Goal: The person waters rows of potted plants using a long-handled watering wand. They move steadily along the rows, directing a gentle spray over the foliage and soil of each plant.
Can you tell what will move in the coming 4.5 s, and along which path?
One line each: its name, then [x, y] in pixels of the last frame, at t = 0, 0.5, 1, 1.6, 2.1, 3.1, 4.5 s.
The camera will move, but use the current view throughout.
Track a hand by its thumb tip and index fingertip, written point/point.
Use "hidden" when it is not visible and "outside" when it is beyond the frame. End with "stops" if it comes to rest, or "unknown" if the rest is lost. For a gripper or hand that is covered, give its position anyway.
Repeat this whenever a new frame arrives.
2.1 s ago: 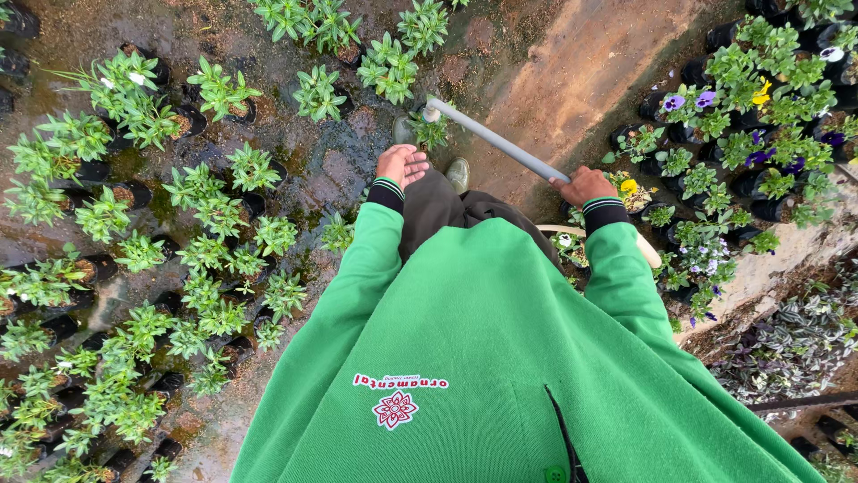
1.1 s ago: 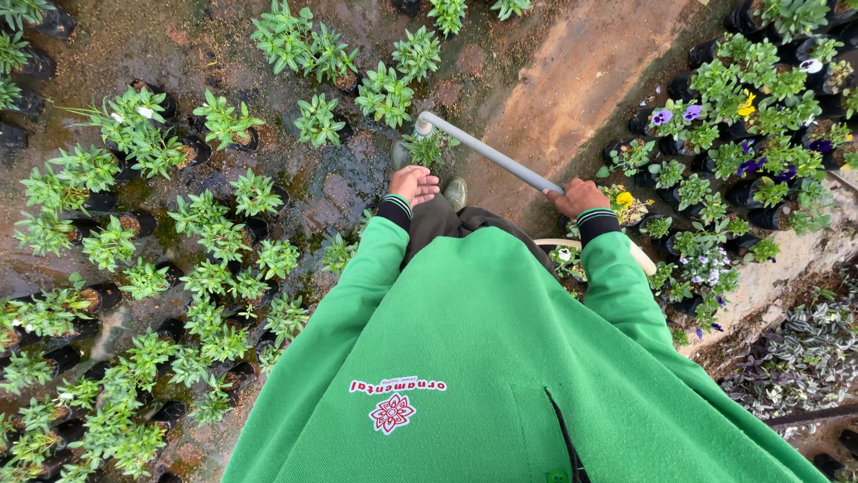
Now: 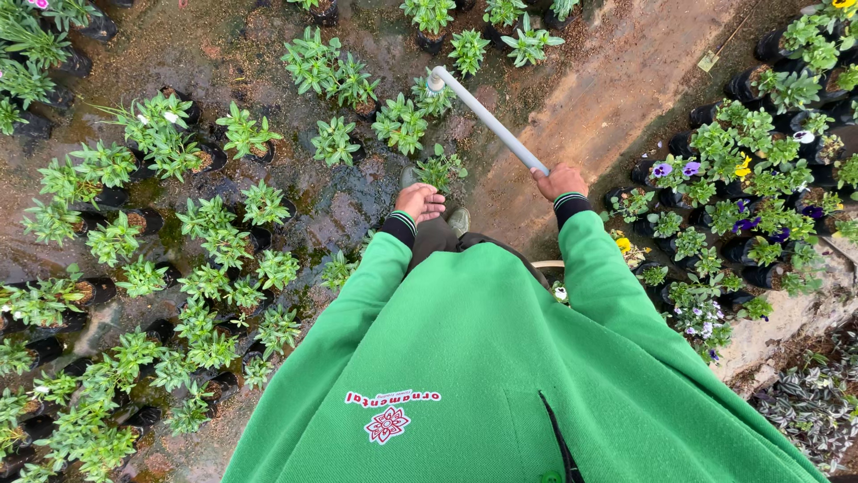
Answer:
grey watering wand with cream hose: [492, 122] [493, 124] [455, 95] [370, 67] [355, 76] [328, 50] [324, 39]
left hand: [430, 190]/[434, 190] [461, 176]/[465, 178] [500, 142]/[509, 157] [418, 96]/[417, 102] [402, 104]/[398, 110] [381, 79]/[380, 89] [382, 77]/[379, 85]
right hand: [531, 169]/[559, 175] [531, 171]/[560, 176] [504, 160]/[524, 169] [471, 155]/[486, 148] [465, 170]/[476, 167] [465, 191]/[471, 189] [461, 198]/[467, 194]

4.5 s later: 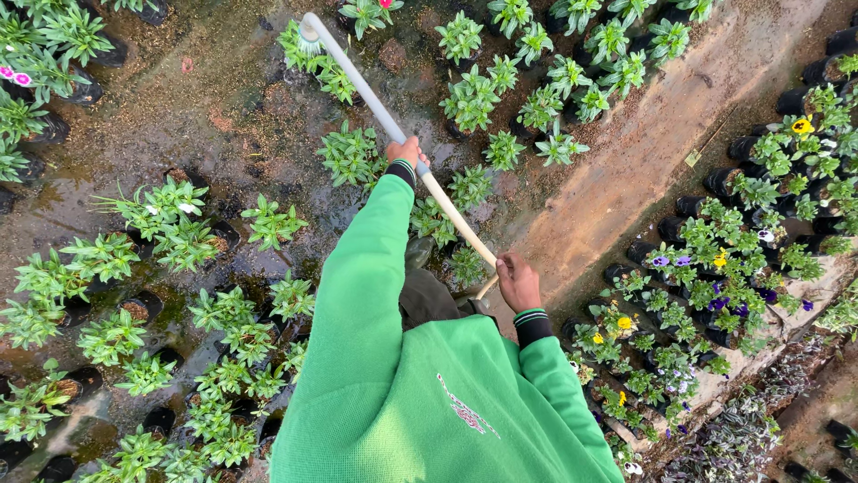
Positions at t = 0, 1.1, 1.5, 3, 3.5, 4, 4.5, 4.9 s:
grey watering wand with cream hose: [371, 99] [415, 64] [416, 71] [542, 153] [540, 161] [546, 161] [567, 179] [577, 191]
left hand: [416, 137]/[412, 143] [444, 105]/[438, 112] [452, 122]/[446, 131] [577, 201]/[575, 212] [571, 206]/[558, 219] [504, 209]/[501, 212] [502, 208]/[502, 210] [509, 209]/[509, 212]
right hand: [498, 262]/[501, 257] [501, 270]/[503, 268] [509, 240]/[507, 240] [579, 218]/[588, 214] [571, 219]/[581, 227] [568, 214]/[581, 222] [595, 235]/[607, 247] [603, 246]/[613, 259]

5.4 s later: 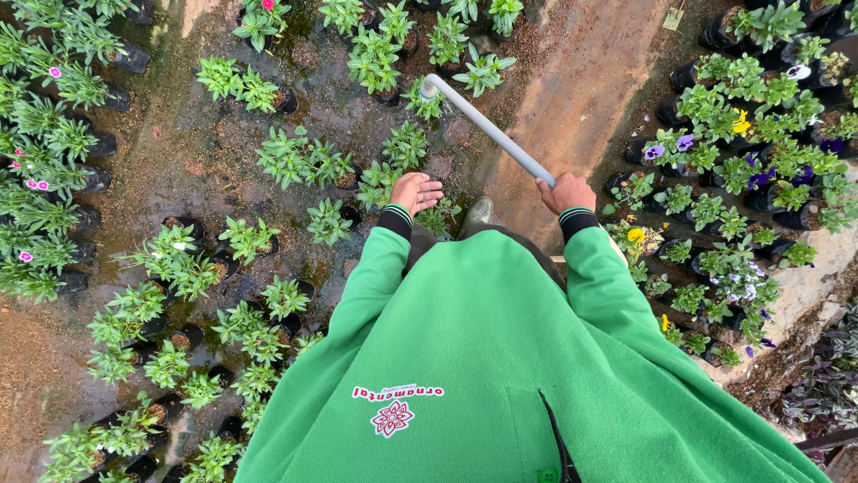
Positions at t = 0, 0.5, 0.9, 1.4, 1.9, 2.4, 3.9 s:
grey watering wand with cream hose: [493, 131] [495, 132] [509, 124] [544, 114] [548, 115] [548, 117] [509, 112]
left hand: [422, 175]/[428, 176] [426, 173]/[432, 175] [425, 173]/[431, 175] [428, 170]/[433, 172] [442, 170]/[448, 172] [450, 165]/[457, 167] [553, 141]/[557, 152]
right hand: [538, 180]/[561, 190] [540, 182]/[562, 192] [553, 181]/[575, 191] [576, 174]/[598, 188] [579, 176]/[600, 191] [579, 177]/[598, 192] [544, 175]/[558, 187]

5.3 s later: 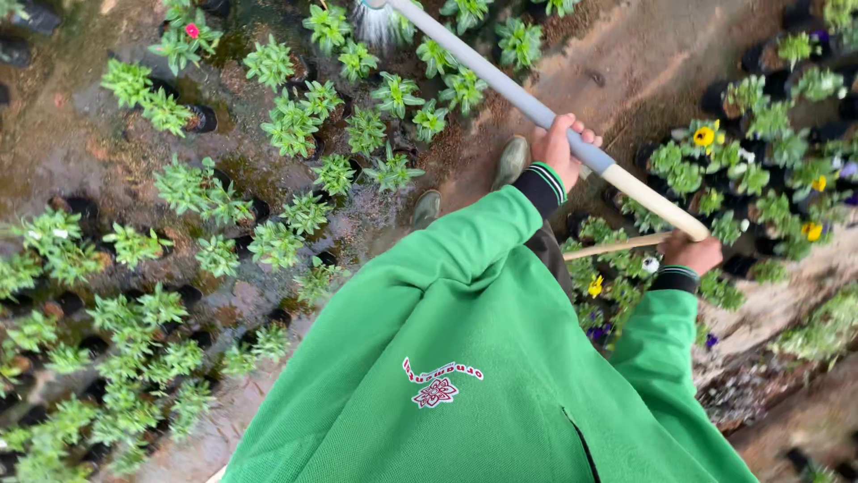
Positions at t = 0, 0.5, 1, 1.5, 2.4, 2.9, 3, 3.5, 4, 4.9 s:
grey watering wand with cream hose: [503, 85] [449, 59] [347, 92] [340, 90] [341, 87] [320, 67] [324, 63] [320, 69] [317, 70] [257, 34]
left hand: [571, 116]/[565, 121] [518, 52]/[516, 61] [389, 70]/[391, 77] [396, 68]/[398, 74] [395, 58]/[398, 64] [387, 45]/[393, 51] [391, 46]/[399, 53] [388, 48]/[394, 54] [385, 50]/[393, 58] [326, 30]/[330, 40]
right hand: [675, 217]/[693, 225] [697, 107]/[712, 101] [556, 107]/[578, 96] [447, 80]/[451, 56] [436, 72]/[443, 65] [432, 72]/[442, 64] [431, 72]/[442, 65] [436, 65]/[444, 66] [434, 66]/[442, 62] [445, 103]/[446, 88]

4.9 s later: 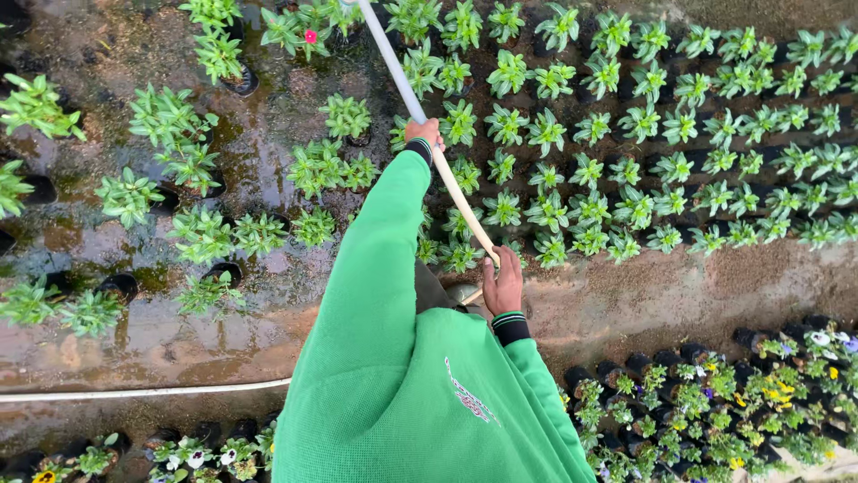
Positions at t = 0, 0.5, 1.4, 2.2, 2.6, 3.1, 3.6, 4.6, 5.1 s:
grey watering wand with cream hose: [398, 75] [401, 69] [418, 70] [459, 77] [461, 79] [464, 80] [471, 98] [479, 120] [480, 122]
left hand: [437, 115]/[433, 123] [440, 113]/[434, 119] [454, 130]/[449, 133] [486, 135]/[481, 141] [484, 135]/[479, 142] [486, 135]/[482, 141] [505, 160]/[502, 165] [512, 176]/[504, 179] [515, 174]/[509, 179]
right hand: [488, 260]/[495, 249] [498, 261]/[499, 258] [512, 254]/[511, 246] [510, 254]/[515, 245] [509, 253]/[513, 243] [508, 248]/[510, 243] [537, 244]/[529, 253] stops

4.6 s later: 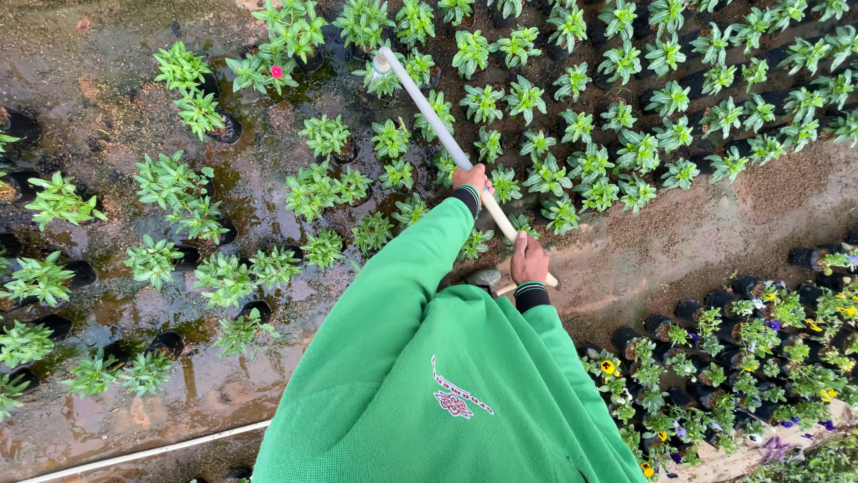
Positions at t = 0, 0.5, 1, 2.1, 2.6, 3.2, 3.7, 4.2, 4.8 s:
grey watering wand with cream hose: [433, 119] [435, 122] [429, 141] [430, 143] [415, 148] [425, 181] [429, 192] [433, 194] [437, 210]
left hand: [482, 165]/[477, 170] [485, 162]/[481, 169] [490, 170]/[489, 180] [478, 173]/[477, 180] [477, 182]/[472, 185] [455, 232]/[456, 233] [420, 233]/[423, 233] [408, 246]/[411, 247] [401, 258]/[403, 259]
right hand: [523, 234]/[519, 244] [526, 229]/[520, 242] [546, 227]/[542, 243] [534, 219]/[530, 230] [512, 211]/[509, 207] [476, 230]/[497, 231] [476, 236]/[497, 236] [484, 239]/[508, 243] [488, 249]/[515, 248]

